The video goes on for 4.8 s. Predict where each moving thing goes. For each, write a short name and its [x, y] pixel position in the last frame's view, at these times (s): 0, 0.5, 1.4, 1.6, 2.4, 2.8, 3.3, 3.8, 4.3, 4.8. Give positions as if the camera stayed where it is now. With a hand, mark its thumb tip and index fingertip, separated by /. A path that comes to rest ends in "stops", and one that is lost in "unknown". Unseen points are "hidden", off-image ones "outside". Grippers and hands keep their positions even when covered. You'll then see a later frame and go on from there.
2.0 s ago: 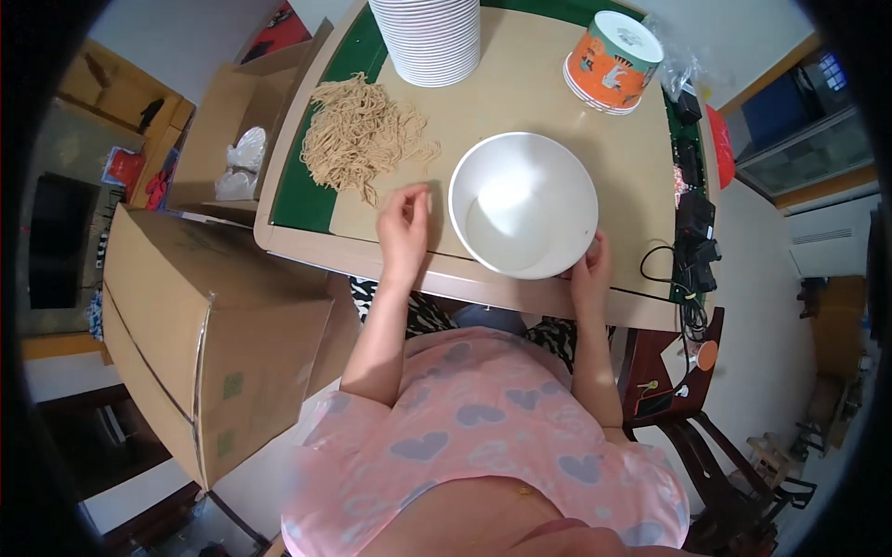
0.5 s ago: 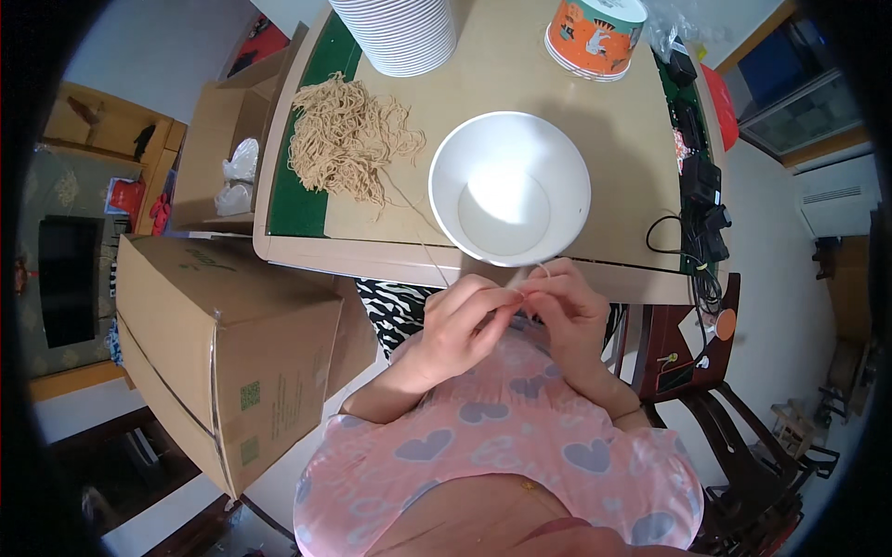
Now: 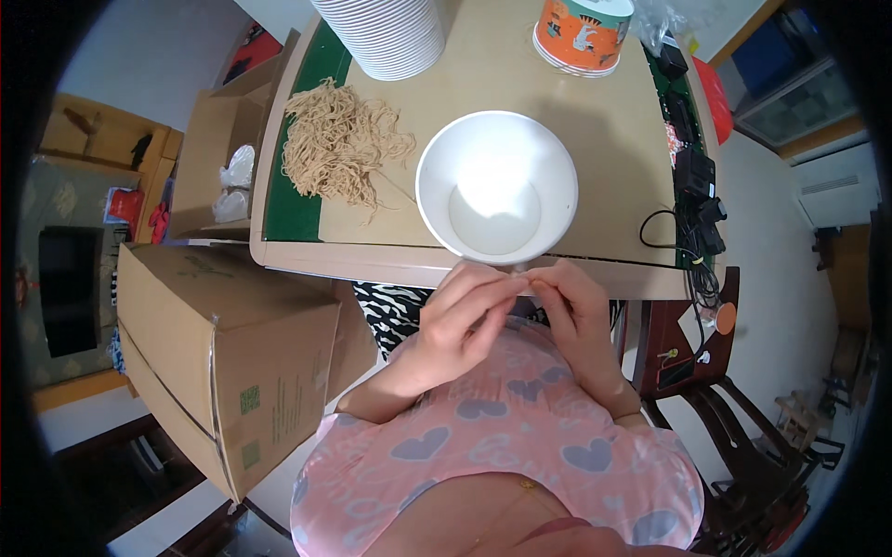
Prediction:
piece of tan twine: [524, 276] [517, 276] [519, 281] [521, 282] [402, 212] [423, 228] [418, 224] [574, 227] [554, 201] [529, 216]
left hand: [509, 301]/[517, 283] [520, 289]/[516, 293] [511, 293]/[515, 303] [511, 295]/[514, 299] [534, 232]/[542, 214] [551, 211]/[557, 194] [563, 211]/[561, 202] [542, 203]/[540, 198] [550, 202]/[551, 162] [549, 188]/[556, 204]
right hand: [535, 284]/[528, 275] [528, 297]/[518, 267] [526, 298]/[531, 288] [527, 299]/[531, 287] [581, 231]/[584, 228] [578, 209]/[577, 205] [576, 212]/[575, 204] [579, 226]/[590, 193] [560, 206]/[572, 157] [579, 192]/[579, 185]

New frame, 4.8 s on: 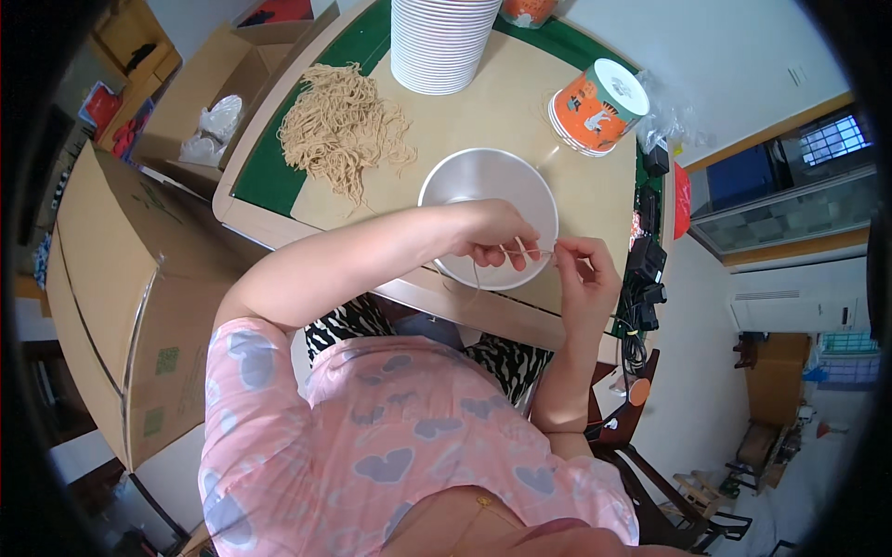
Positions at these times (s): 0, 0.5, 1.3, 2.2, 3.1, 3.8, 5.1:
paper bucket with white interior: [488, 219] [496, 221] [491, 224] [498, 226] stops
piece of tan twine: [507, 256] [484, 273] [493, 276] [545, 278] [547, 277] [533, 274] [531, 262]
left hand: [533, 238]/[533, 253] [547, 252]/[533, 261] [551, 263]/[544, 263] [540, 283]/[539, 276] [535, 279]/[537, 274] [529, 269]/[529, 263] [527, 260]/[524, 255]
right hand: [559, 249]/[561, 242] [530, 269]/[536, 262] [542, 277]/[547, 273] [543, 285]/[568, 267] [547, 282]/[581, 258] [537, 283]/[553, 268] [527, 269]/[533, 267]

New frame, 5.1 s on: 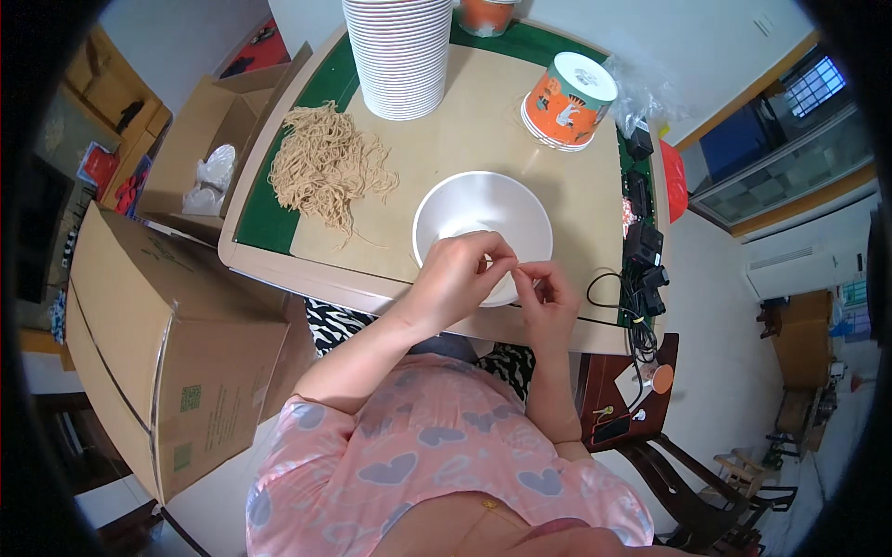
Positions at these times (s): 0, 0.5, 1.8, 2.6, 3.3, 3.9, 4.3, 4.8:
paper bucket with white interior: [482, 238] [481, 239] [506, 209] [468, 204] stops
piece of tan twine: [516, 266] [527, 264] [512, 206] [514, 266] [436, 245] [448, 199] stops
left hand: [510, 265]/[507, 260] [520, 264]/[516, 261] [452, 264]/[455, 219] [488, 272]/[491, 260] [509, 303]/[517, 298] [491, 247]/[501, 238] [490, 249]/[497, 241] [488, 249]/[493, 240]
right hand: [515, 273]/[519, 271] [525, 276]/[528, 267] [544, 249]/[547, 234] [592, 281]/[591, 264] [513, 312]/[529, 276] [506, 269]/[508, 270] stops

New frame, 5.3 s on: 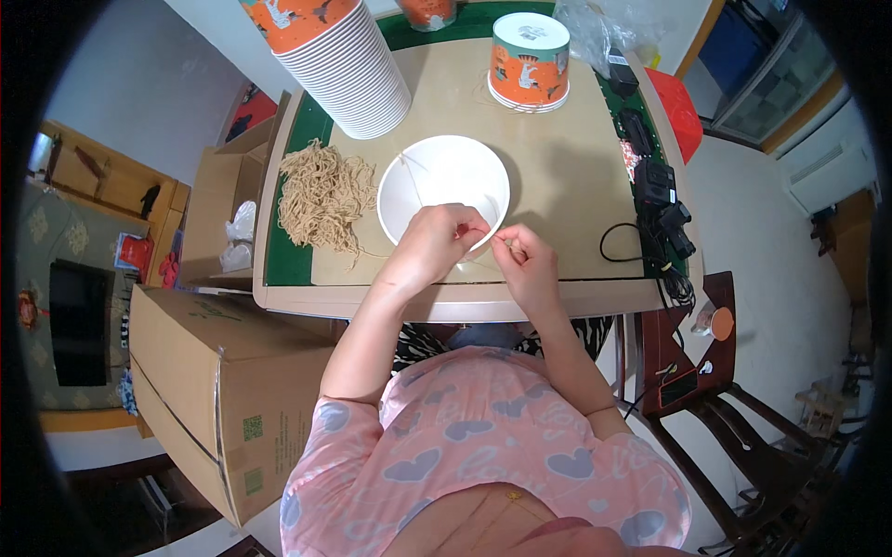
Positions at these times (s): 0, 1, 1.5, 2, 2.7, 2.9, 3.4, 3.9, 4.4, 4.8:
paper bucket with white interior: [443, 195] [448, 202] [443, 203] [445, 197] [437, 209] [432, 211] [426, 218] stops
piece of tan twine: [420, 196] [417, 180] [421, 185] [422, 177] [421, 187] [412, 187] [399, 200] [401, 211] [400, 207] [450, 233]
left hand: [478, 236]/[481, 230] [434, 204]/[429, 198] [490, 247]/[482, 238] [469, 241]/[489, 231] [483, 235]/[483, 229] [487, 229]/[490, 236] [485, 223]/[487, 232] [482, 236]/[486, 236] [480, 238]/[484, 231] [462, 235]/[465, 232]
right hand: [495, 244]/[498, 245] [497, 221]/[497, 220] [501, 221]/[500, 217] [503, 214]/[500, 213] [496, 227]/[498, 223] [498, 232]/[499, 228] [497, 241]/[492, 224] [495, 238]/[497, 230] [493, 238]/[497, 233] [482, 244]/[487, 232]

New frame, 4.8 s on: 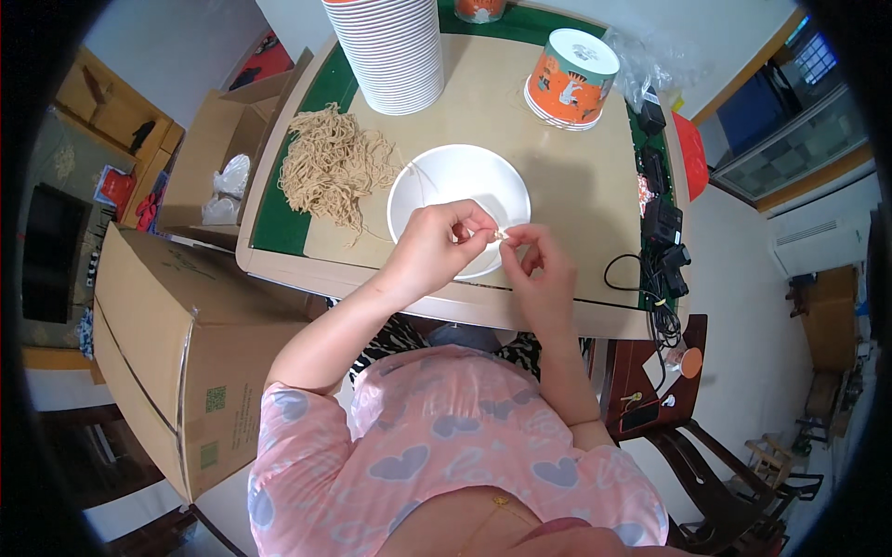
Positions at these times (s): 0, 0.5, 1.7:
piece of tan twine: [474, 231] [469, 234] [495, 238]
left hand: [486, 235]/[489, 233] [485, 235]/[483, 233] [509, 243]/[504, 240]

